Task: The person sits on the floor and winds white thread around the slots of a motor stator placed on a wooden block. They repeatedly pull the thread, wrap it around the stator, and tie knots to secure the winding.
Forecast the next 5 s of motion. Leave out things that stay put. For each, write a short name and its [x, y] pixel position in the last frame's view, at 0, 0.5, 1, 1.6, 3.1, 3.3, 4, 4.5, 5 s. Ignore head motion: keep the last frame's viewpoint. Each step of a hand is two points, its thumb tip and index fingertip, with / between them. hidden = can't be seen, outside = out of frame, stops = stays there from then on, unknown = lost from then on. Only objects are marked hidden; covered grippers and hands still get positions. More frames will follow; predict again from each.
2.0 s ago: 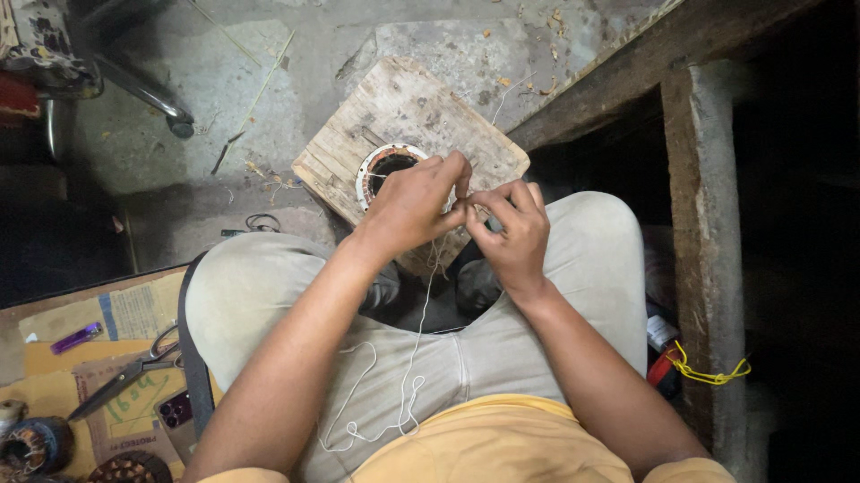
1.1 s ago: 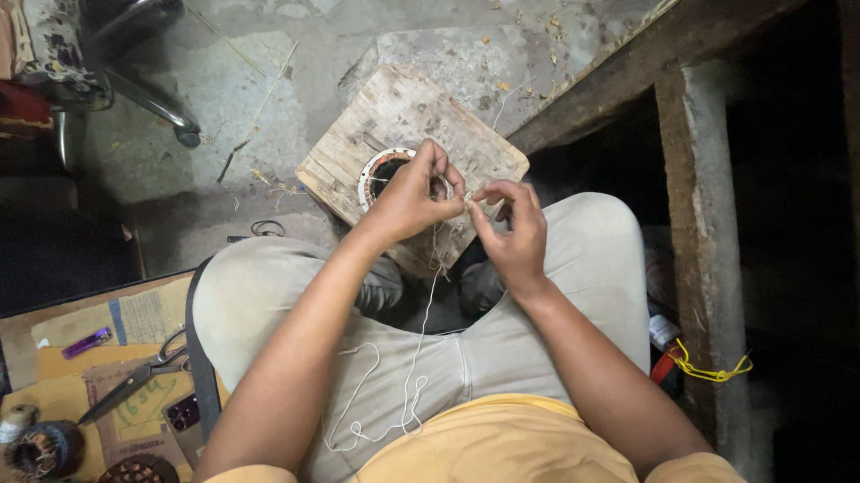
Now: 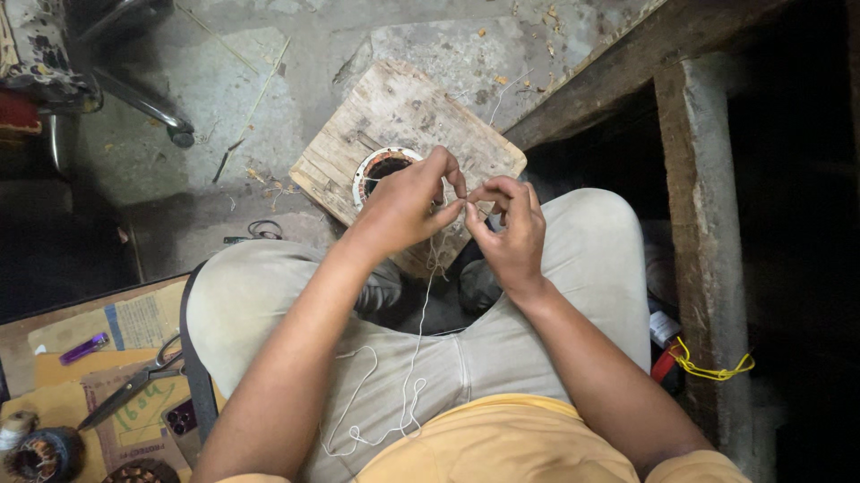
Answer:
white thread: [430, 279] [431, 280] [431, 278] [435, 278] [434, 276] [425, 273] [436, 256] [432, 254] [425, 255]
left hand: [460, 206]/[450, 175] [461, 208]/[446, 179] [454, 198]/[431, 177] [458, 200]/[437, 181] [443, 189]/[442, 182] [444, 192]/[443, 184] [449, 196]/[439, 172] [446, 190]/[448, 180] [448, 196]/[448, 187]
right hand: [468, 205]/[489, 182] [466, 207]/[482, 188] [472, 201]/[501, 174] [476, 196]/[498, 172] [473, 205]/[470, 200] [467, 208]/[466, 199] [469, 209]/[468, 204] [471, 212]/[462, 210] [460, 208]/[468, 199]

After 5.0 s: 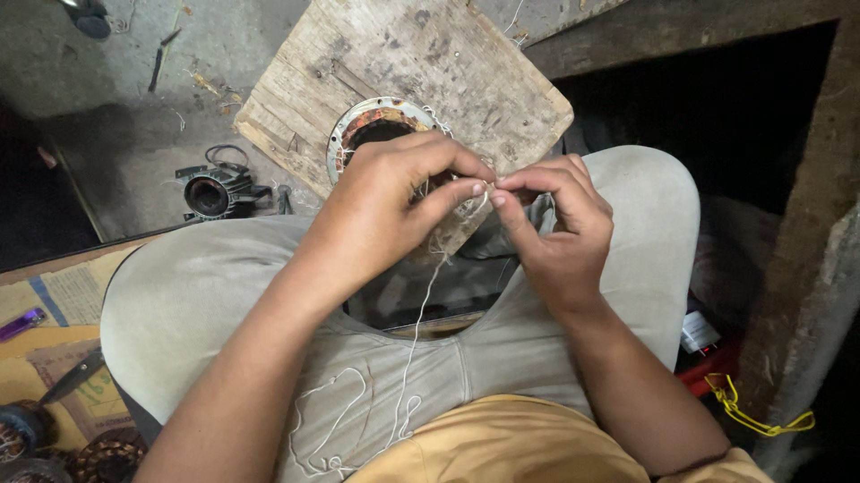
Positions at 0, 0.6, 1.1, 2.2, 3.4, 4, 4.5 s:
left hand: [478, 191]/[477, 174] [486, 192]/[481, 180] [476, 185]/[483, 196] [473, 177]/[475, 170] [472, 181]/[472, 166] [470, 179]/[467, 167] [476, 170]/[469, 139]

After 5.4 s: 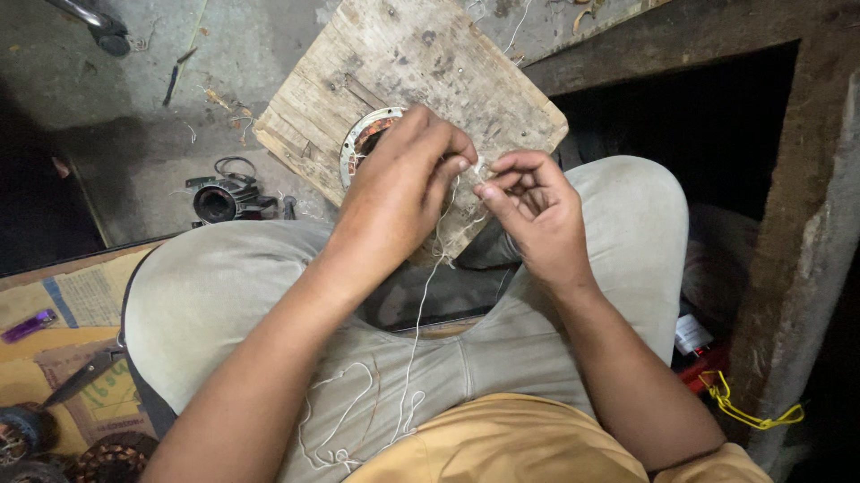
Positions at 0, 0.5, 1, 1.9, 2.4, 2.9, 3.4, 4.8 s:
left hand: [463, 163]/[461, 151] [453, 157]/[454, 148] [458, 171]/[460, 138] [481, 195]/[467, 158] [481, 197]/[466, 160] [484, 200]/[477, 161] [480, 190]/[469, 159] [482, 186]/[485, 159]
right hand: [487, 193]/[496, 167] [486, 197]/[498, 173] [489, 188]/[488, 177] [490, 191]/[492, 183] [496, 188]/[495, 184] [501, 188]/[495, 193] [502, 190]/[495, 198] [497, 200]/[509, 192]

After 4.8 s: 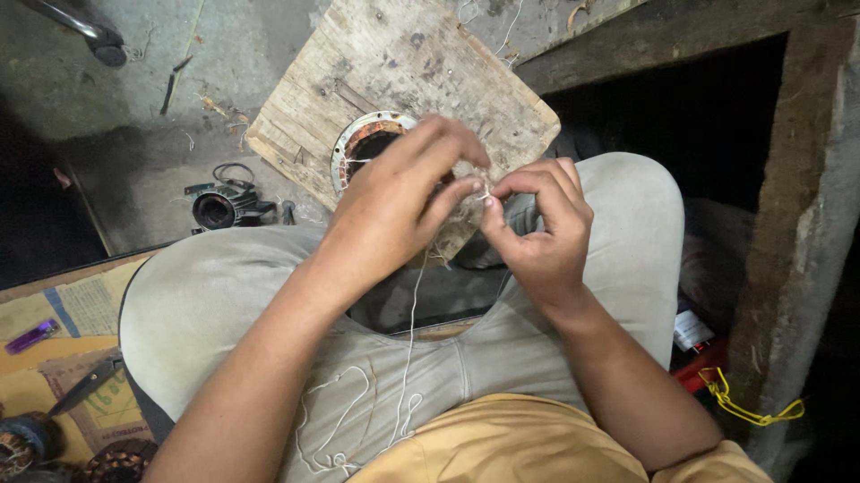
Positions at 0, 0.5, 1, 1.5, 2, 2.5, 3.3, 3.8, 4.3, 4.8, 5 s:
left hand: [473, 186]/[474, 159] [472, 209]/[490, 177] [481, 216]/[477, 176] [477, 183]/[463, 167] [468, 203]/[465, 170] [473, 204]/[460, 177] [467, 182]/[435, 146] [472, 190]/[444, 155] [467, 186]/[450, 160] [456, 176]/[443, 149] [466, 173]/[461, 147]
right hand: [490, 199]/[501, 190] [487, 204]/[499, 193] [473, 214]/[489, 203] [483, 208]/[490, 195] [483, 201]/[492, 190] [482, 203]/[492, 190] [477, 187]/[488, 179] [484, 189]/[494, 179] [490, 179]/[500, 159] [481, 203]/[485, 196] [500, 185]/[495, 184]

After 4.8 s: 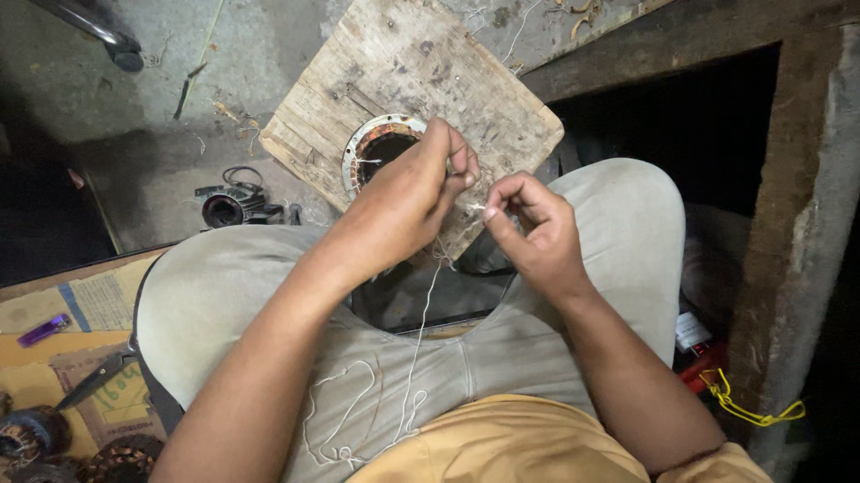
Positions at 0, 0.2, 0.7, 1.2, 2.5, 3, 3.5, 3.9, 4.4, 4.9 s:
left hand: [465, 184]/[453, 158] [475, 181]/[471, 156] [477, 179]/[465, 180] [476, 174]/[472, 174] [475, 169]/[461, 140] [492, 188]/[475, 155] [491, 184]/[464, 144] [487, 185]/[458, 158] [488, 186]/[457, 161] [495, 191]/[460, 167]
right hand: [489, 211]/[492, 204] [507, 194]/[502, 193] [519, 192]/[506, 204] [505, 196]/[499, 215] [502, 184]/[512, 175] [500, 188]/[510, 179] [495, 192]/[505, 182] [509, 182]/[547, 158] [494, 196]/[548, 149] [495, 191]/[545, 143]

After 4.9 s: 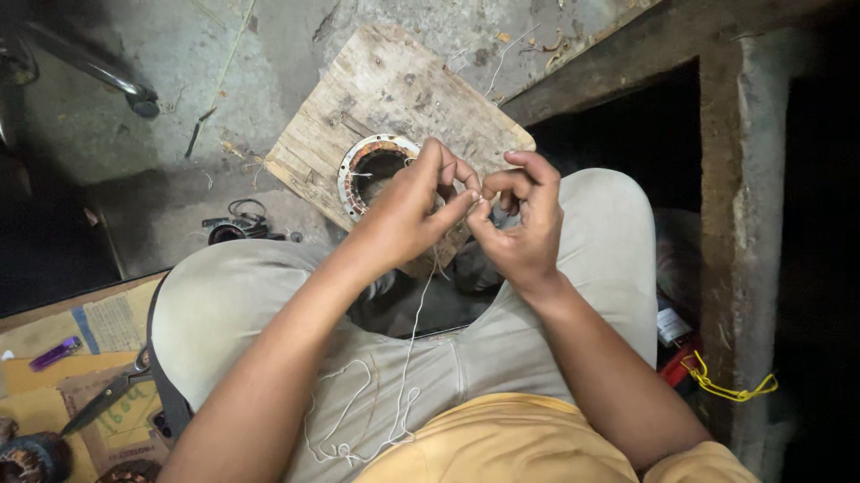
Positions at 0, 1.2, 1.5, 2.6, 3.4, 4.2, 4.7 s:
white thread: [430, 279] [429, 285] [433, 284] [431, 282] [434, 286] [347, 155] [370, 201]
left hand: [476, 197]/[445, 176] [477, 201]/[451, 184] [479, 205]/[459, 188] [482, 209]/[461, 176] [460, 211]/[441, 175] [320, 87]/[304, 92] [341, 165]/[349, 147]
right hand: [477, 200]/[516, 155] [479, 204]/[529, 154] [480, 206]/[526, 160] [482, 209]/[541, 162] [464, 224]/[514, 172] [400, 153]/[385, 135] [446, 140]/[428, 122]

